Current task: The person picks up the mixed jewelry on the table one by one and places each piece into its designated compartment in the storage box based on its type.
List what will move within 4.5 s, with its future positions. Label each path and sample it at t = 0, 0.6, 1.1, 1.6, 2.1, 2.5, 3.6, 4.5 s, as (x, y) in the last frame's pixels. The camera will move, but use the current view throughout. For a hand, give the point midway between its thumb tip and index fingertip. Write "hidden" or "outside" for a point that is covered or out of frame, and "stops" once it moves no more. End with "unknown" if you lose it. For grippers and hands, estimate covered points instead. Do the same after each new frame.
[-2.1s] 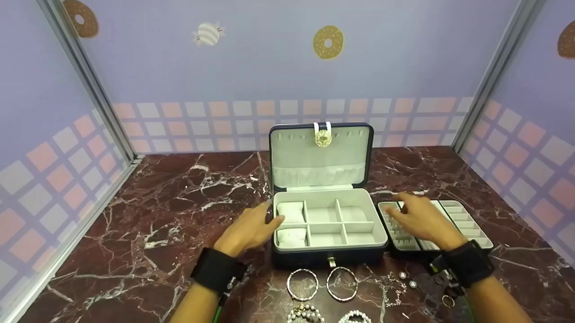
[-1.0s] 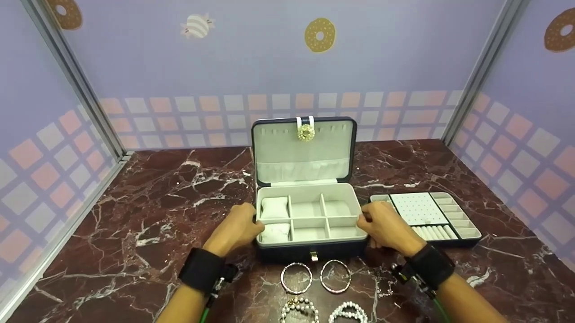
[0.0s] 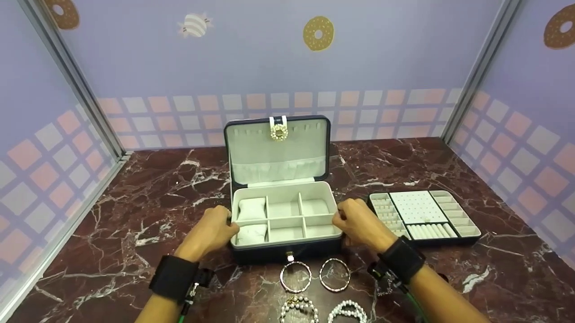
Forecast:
navy jewelry box with open lid: (282, 193) (267, 193) (253, 193) (236, 194) (222, 194) (213, 194) (202, 194) (202, 195)
left hand: (228, 225) (213, 226) (200, 227) (184, 228) (168, 230) (159, 223) (147, 220) (316, 207)
right hand: (338, 217) (321, 220) (308, 220) (291, 222) (275, 222) (266, 222) (257, 218) (380, 210)

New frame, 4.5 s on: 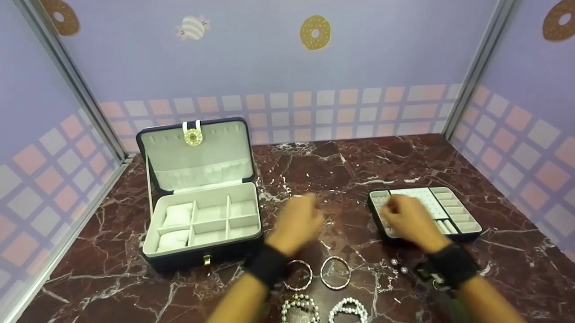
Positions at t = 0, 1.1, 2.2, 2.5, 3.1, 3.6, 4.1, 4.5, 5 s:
jewelry organizer tray: (424, 214) (422, 214) (388, 215) (376, 216) (350, 217) (333, 218) (327, 218) stops
left hand: (315, 206) (388, 235) (351, 235) (337, 236) (310, 237) (291, 239) (284, 241) (286, 239) (287, 237)
right hand: (380, 208) (468, 216) (433, 219) (419, 220) (394, 220) (379, 221) (372, 221) (373, 220) (386, 254)

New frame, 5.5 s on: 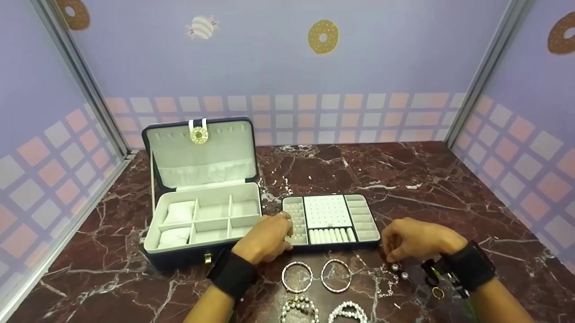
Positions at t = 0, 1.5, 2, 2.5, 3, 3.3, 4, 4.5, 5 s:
pearl stud earring: (394, 266) (379, 251) (364, 239) (354, 226) (351, 216) (348, 213) (343, 217) stops
right hand: (385, 255) (380, 251) (362, 238) (351, 226) (348, 216) (345, 215) stops

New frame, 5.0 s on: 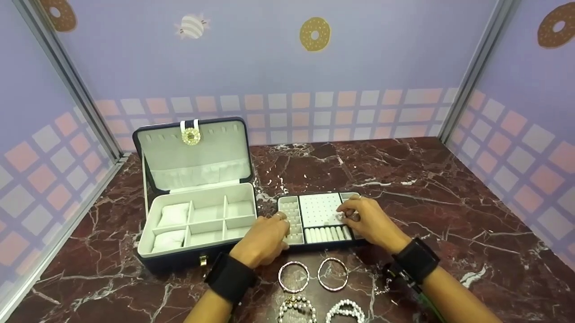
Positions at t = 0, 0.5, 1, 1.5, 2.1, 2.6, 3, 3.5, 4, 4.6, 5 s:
pearl stud earring: (401, 272) (401, 272) (401, 272) (401, 272) (398, 272) (389, 263) (373, 250) (356, 222) (347, 207) (336, 209) (334, 212)
right hand: (336, 214) (350, 218) (372, 234) (380, 252) (393, 269) (386, 260) (372, 247) (353, 222) (344, 206) (334, 209) (332, 211)

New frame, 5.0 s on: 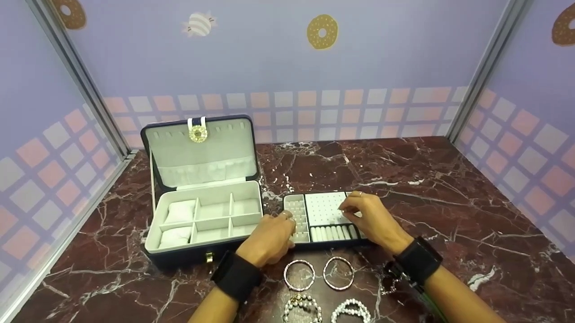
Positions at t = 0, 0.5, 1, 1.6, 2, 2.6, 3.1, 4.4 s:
black ring: hidden hidden hidden hidden hidden (436, 276) (434, 275) (368, 232)
right hand: (338, 210) (336, 213) (335, 213) (358, 217) (386, 236) (420, 254) (429, 261) (366, 229)

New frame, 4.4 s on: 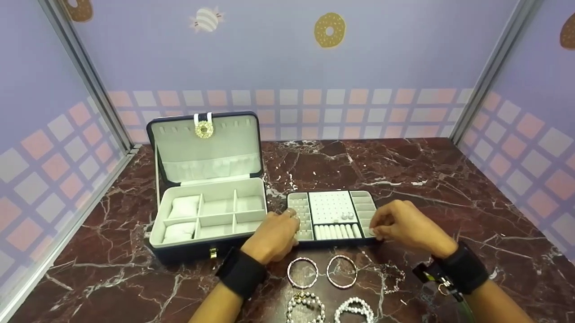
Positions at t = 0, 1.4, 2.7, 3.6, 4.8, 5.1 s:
black ring: (372, 231) (348, 229) stops
gold ring: (444, 290) (444, 290) (444, 290) (444, 290) (389, 244) (366, 230)
right hand: (370, 228) (342, 226) (371, 234) (429, 276) (387, 242) (362, 228)

